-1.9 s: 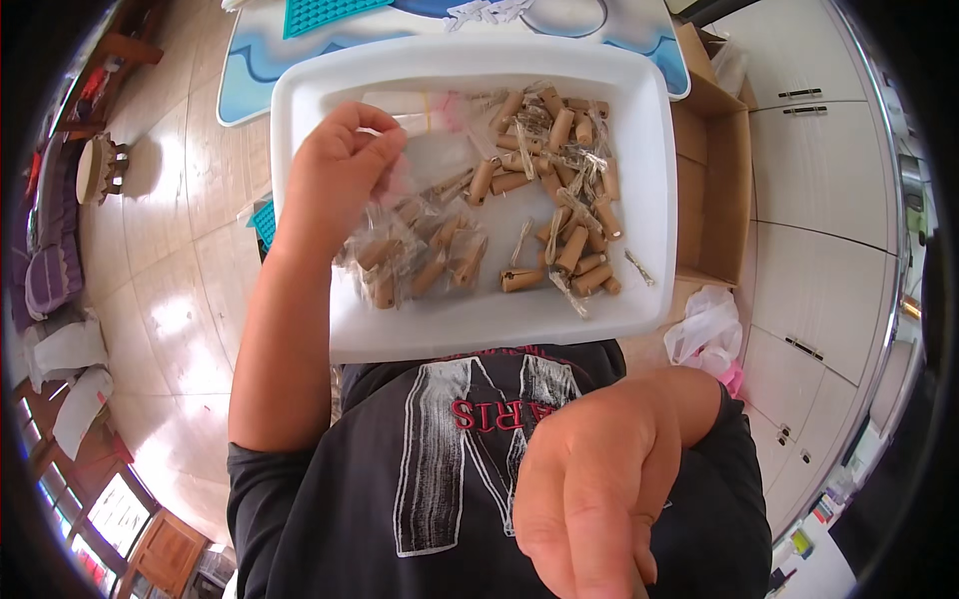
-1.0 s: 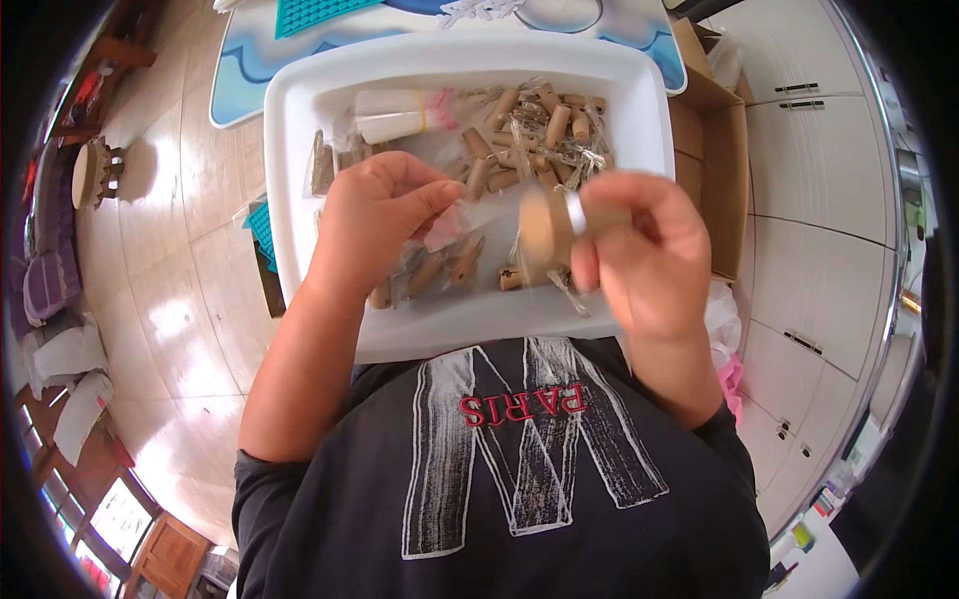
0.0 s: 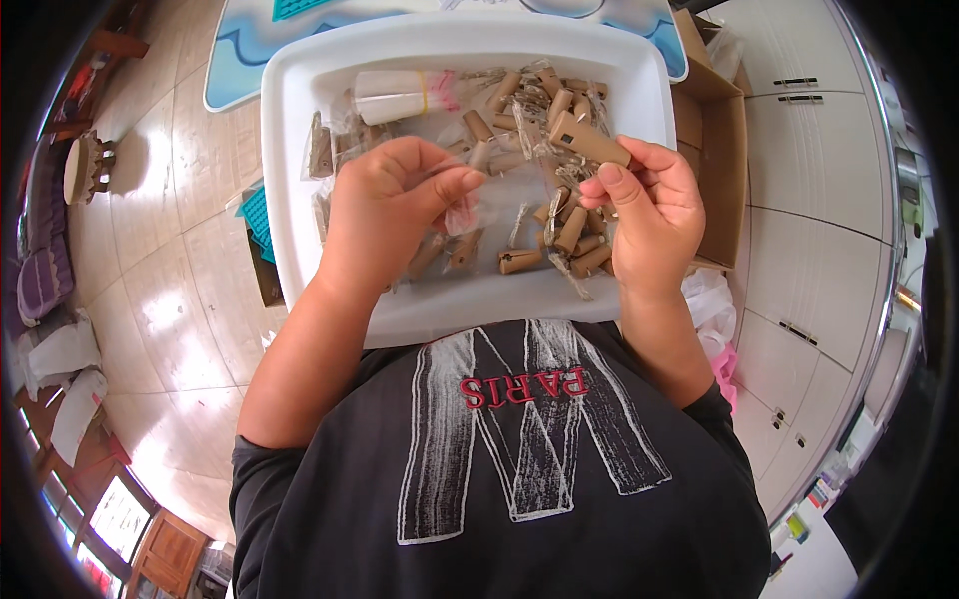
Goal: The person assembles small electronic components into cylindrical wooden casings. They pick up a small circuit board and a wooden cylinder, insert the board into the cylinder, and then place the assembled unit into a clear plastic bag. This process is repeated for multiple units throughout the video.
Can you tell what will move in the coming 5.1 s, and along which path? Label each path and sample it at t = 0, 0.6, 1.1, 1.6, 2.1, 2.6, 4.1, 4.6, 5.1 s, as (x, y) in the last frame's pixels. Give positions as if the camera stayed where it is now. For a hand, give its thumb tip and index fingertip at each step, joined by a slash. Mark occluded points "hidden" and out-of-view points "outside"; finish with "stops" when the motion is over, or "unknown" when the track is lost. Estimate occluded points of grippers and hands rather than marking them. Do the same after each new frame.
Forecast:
tan cork-shaped casing with wire: (590, 142) (562, 160) (560, 172) (528, 193) (488, 204) (485, 204) (494, 170) (493, 201) (502, 221)
small clear plastic bag: (462, 210) (460, 209) (466, 215) (489, 214) (483, 216) (484, 203) (491, 164) (499, 197) (505, 212)
left hand: (472, 173)/(460, 179) (472, 171)/(460, 177) (476, 179)/(466, 181) (508, 223)/(501, 203) (502, 190)/(506, 181) (477, 160)/(505, 165) (500, 182)/(502, 151) (481, 155)/(497, 150) (496, 174)/(506, 171)
right hand: (605, 166)/(616, 140) (583, 182)/(590, 156) (579, 184)/(580, 164) (551, 196)/(546, 170) (519, 203)/(518, 183) (523, 189)/(522, 180) (527, 180)/(522, 157) (542, 162)/(547, 148) (555, 117)/(551, 123)

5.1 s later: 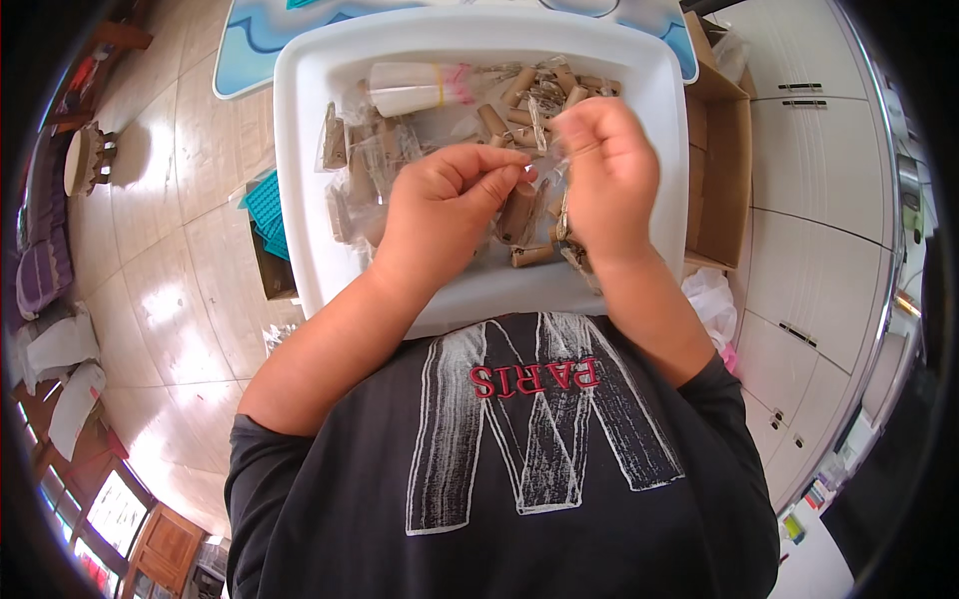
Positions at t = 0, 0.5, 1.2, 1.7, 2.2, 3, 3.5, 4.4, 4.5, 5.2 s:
tan cork-shaped casing with circuit board: (532, 255) (532, 255) (532, 255) (532, 255) (541, 243) (553, 197) (528, 197) (534, 206) stops
tan half-round casing cover: hidden hidden hidden hidden hidden (556, 194) (530, 197) (538, 206) stops
left hand: (513, 168)/(522, 165) (491, 153)/(494, 150) (491, 170)/(494, 160) (505, 237)/(504, 213) (515, 256)/(503, 235) (540, 207)/(531, 168) (502, 170)/(532, 151) (513, 178)/(554, 178) stops
right hand: (573, 113)/(568, 119) (544, 162)/(541, 160) (539, 149)/(529, 149) (766, 167)/(748, 156) (742, 188)/(717, 178) (547, 230)/(560, 204) (528, 248)/(562, 190) (518, 255)/(541, 158) stops

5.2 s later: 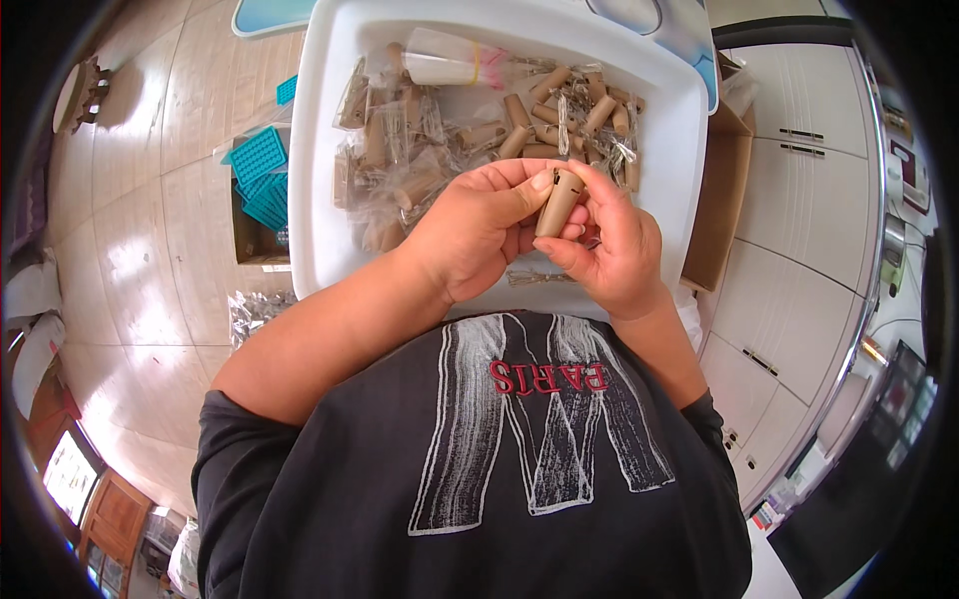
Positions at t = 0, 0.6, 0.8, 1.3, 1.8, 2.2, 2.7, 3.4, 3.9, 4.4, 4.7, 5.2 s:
tan cork-shaped casing with circuit board: (559, 204) (561, 203) (560, 201) (577, 207) (579, 212) (570, 208) (560, 205) (472, 206) (454, 187) (460, 179) (465, 183) (464, 185)
tan half-round casing cover: (562, 204) (566, 204) (565, 202) (584, 208) (585, 213) (585, 212) (609, 192) (552, 185) hidden hidden hidden hidden
left hand: (547, 173)/(577, 176) (552, 179)/(578, 173) (553, 179)/(578, 175) (569, 206)/(589, 182) (572, 214)/(587, 186) (569, 209)/(585, 177) (553, 212)/(572, 171) (467, 215)/(481, 174) (448, 195)/(459, 153) (457, 191)/(465, 149) stops
right hand: (532, 247)/(573, 164) (535, 244)/(569, 166) (536, 240)/(571, 164) (557, 255)/(587, 167) (568, 264)/(585, 171) (563, 269)/(581, 165) (632, 229)/(596, 149) (560, 166)/(553, 147) (502, 174)/(503, 160) (480, 204)/(491, 189) (487, 191)/(495, 178) (538, 168)/(539, 152)

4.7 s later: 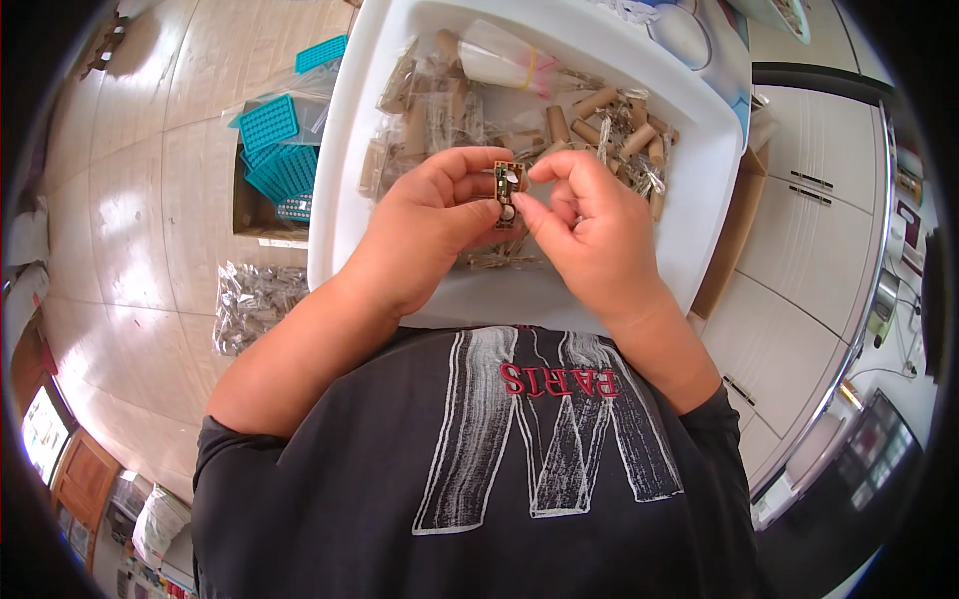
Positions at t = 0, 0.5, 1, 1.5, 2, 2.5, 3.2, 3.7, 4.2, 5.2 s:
tan cork-shaped casing with circuit board: (508, 193) (507, 195) (506, 190) (500, 187) (494, 188) (501, 196) (512, 207) (524, 216) (520, 210) (520, 208)
left hand: (500, 204)/(512, 160) (499, 207)/(512, 161) (502, 199)/(510, 158) (495, 183)/(505, 158) (487, 180)/(497, 159) (530, 229)/(571, 186) (506, 190)/(518, 174) (518, 204)/(532, 185) (516, 199)/(530, 178) (516, 197)/(527, 179)
right hand: (529, 206)/(539, 193) (578, 188)/(581, 171) (524, 216)/(535, 203) (520, 216)/(526, 206) (520, 209)/(517, 196) (551, 173)/(513, 172) (590, 190)/(571, 162) (540, 212)/(520, 146) (569, 208)/(544, 183) (560, 198)/(557, 128)

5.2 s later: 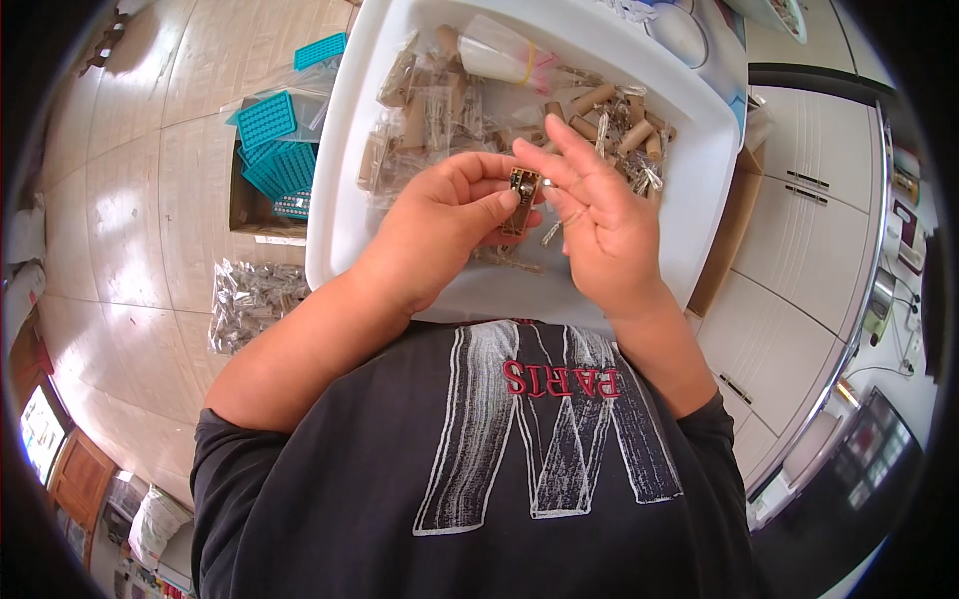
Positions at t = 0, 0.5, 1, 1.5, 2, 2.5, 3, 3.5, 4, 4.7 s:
tan cork-shaped casing with circuit board: (520, 201) (519, 203) (523, 206) (529, 212) (527, 208) (525, 205) (519, 202) (516, 205) (510, 211) (497, 210)
rubber-banded bundle of clear plastic bags: (508, 55) (508, 55) (507, 55) (579, 12) (498, 47) stops
small silver button battery: (545, 183) (547, 146) (548, 117) (548, 94) (548, 94) (550, 117) (553, 147) (529, 186) hidden hidden
right hand: (560, 191)/(558, 121) (558, 191)/(543, 157) (578, 132)/(545, 115) (625, 91)/(594, 59) (578, 107)/(569, 102) (554, 91)/(560, 90) (569, 160)/(568, 145) (558, 197)/(551, 182) (548, 196)/(550, 191) (539, 199)/(526, 192)

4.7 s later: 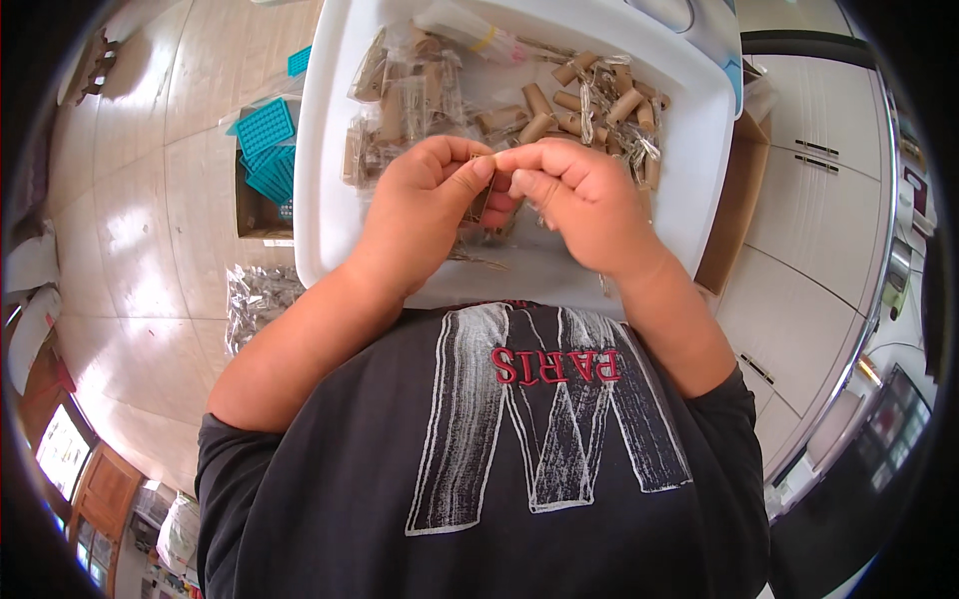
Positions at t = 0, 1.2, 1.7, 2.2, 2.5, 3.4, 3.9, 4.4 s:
tan cork-shaped casing with circuit board: (479, 192) (459, 164) (479, 170) (492, 178) (499, 174) (508, 168) (543, 177) (526, 164)
tan half-round casing cover: hidden (573, 174) (561, 166) (504, 179) (507, 173) (513, 165) (544, 180) (527, 164)
left hand: (492, 158)/(499, 165) (449, 127)/(475, 122) (442, 120)/(495, 128) (470, 129)/(514, 138) (501, 164)/(515, 140) (513, 184)/(505, 137) (523, 204)/(523, 168) (507, 167)/(520, 157)
right hand: (520, 177)/(508, 171) (576, 186)/(593, 169) (555, 200)/(589, 162) (517, 207)/(534, 163) (510, 209)/(524, 153) (513, 205)/(521, 147) (562, 182)/(557, 153) (546, 145)/(530, 149)

